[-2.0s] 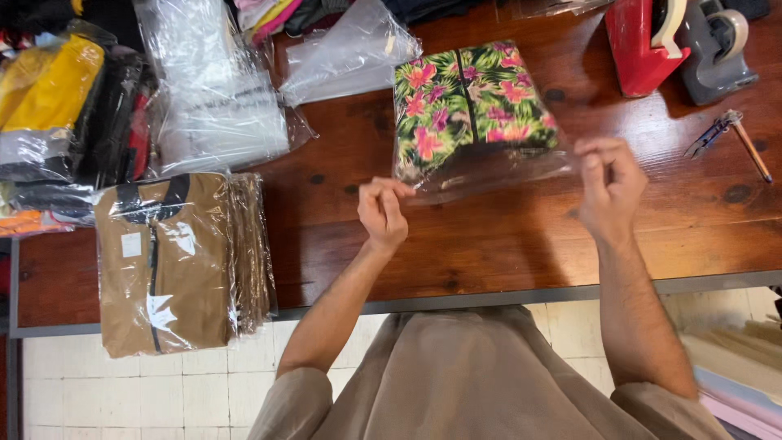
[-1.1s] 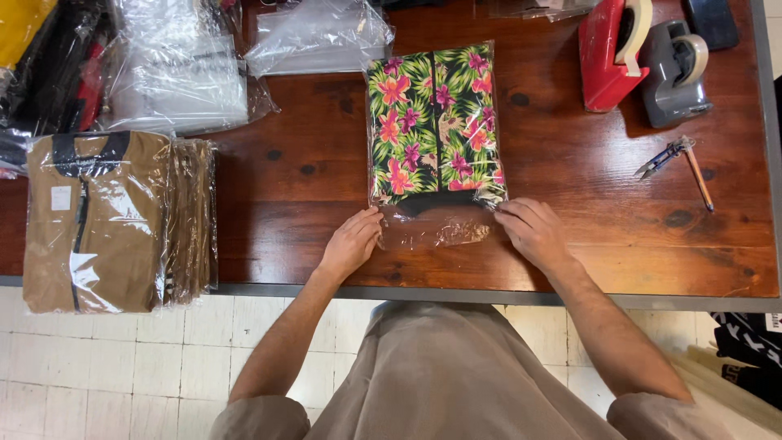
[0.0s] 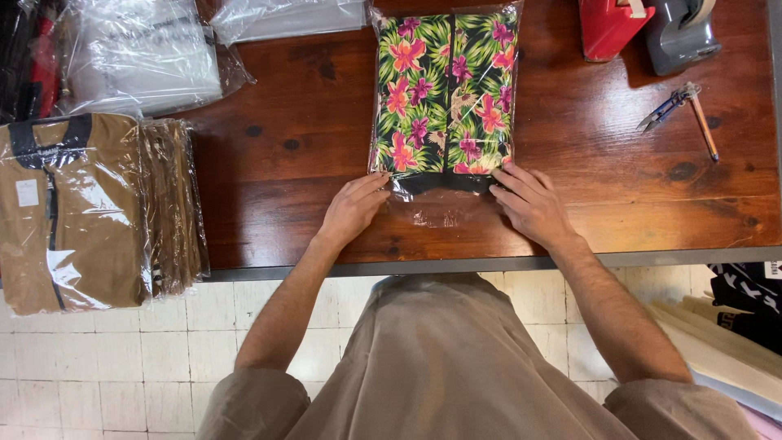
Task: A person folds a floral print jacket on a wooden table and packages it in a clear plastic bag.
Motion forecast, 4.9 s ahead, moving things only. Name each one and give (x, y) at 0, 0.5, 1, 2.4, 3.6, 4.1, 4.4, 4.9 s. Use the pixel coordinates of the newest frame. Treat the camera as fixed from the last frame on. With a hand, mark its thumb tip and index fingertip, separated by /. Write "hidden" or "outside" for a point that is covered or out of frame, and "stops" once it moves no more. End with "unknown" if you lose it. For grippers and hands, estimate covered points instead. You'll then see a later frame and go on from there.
floral jacket in clear plastic bag: (445, 103) (444, 109) (446, 109) (442, 108) (440, 117) stops
left hand: (388, 198)/(394, 193) (379, 181)/(384, 182) (380, 182)/(378, 186) (380, 175)/(366, 152) (431, 54)/(407, 23) stops
right hand: (495, 201)/(489, 190) (520, 176)/(512, 183) (516, 181)/(515, 189) (469, 178)/(506, 139) (436, 67)/(454, 35) stops

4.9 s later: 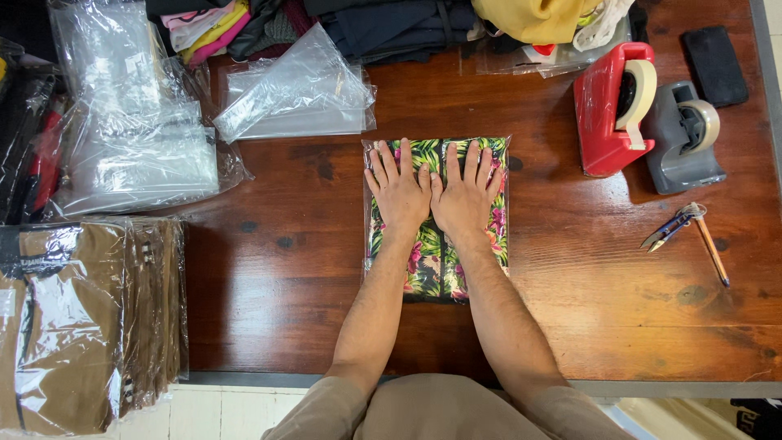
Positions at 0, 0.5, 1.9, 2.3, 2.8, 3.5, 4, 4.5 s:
floral jacket in clear plastic bag: (436, 220) (434, 224) (405, 264) (348, 347) (304, 396) outside outside outside
left hand: (428, 165)/(404, 136) (389, 170)/(371, 141) (363, 309)/(369, 277) (348, 415)/(331, 367) (344, 403)/(348, 369) outside outside/(40, 409) outside/(43, 421)
right hand: (433, 177)/(452, 145) (433, 177)/(457, 146) (475, 316)/(479, 286) (426, 410)/(430, 372) outside/(426, 412) (298, 329)/(280, 296) (26, 261)/(24, 231) (27, 234)/(31, 211)

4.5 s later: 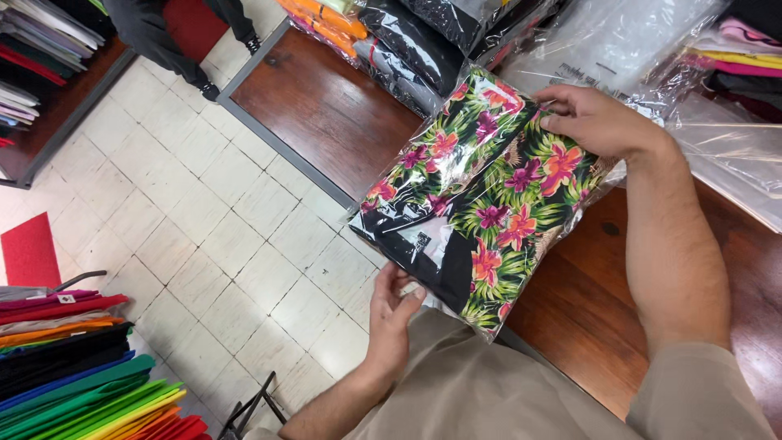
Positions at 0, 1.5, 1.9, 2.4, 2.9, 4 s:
floral jacket in clear plastic bag: (479, 202) (510, 224) stops
left hand: (418, 295)/(401, 268) outside outside outside outside outside
right hand: (540, 128)/(530, 103) outside outside outside outside outside

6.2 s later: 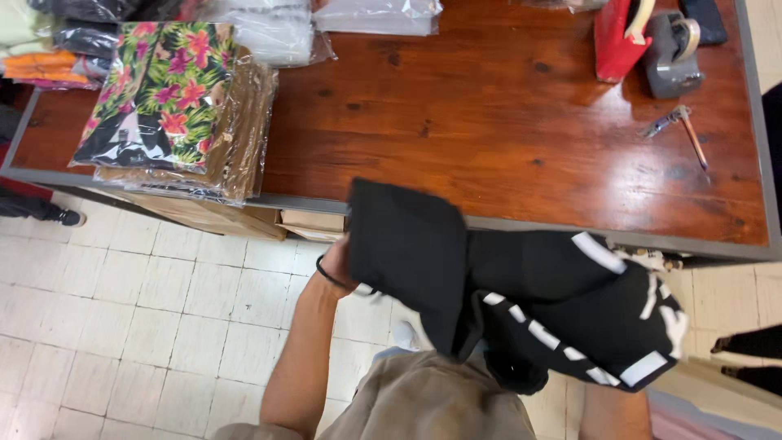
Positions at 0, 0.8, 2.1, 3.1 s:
black hoodie with white lettering: (507, 287) (495, 221) (441, 117) (447, 163)
left hand: (361, 237)/(388, 239) (472, 201)/(474, 196) (335, 183)/(343, 185) (381, 102)/(359, 78)
right hand: (617, 283)/(623, 281) (495, 296)/(475, 285) outside (530, 119)/(560, 107)

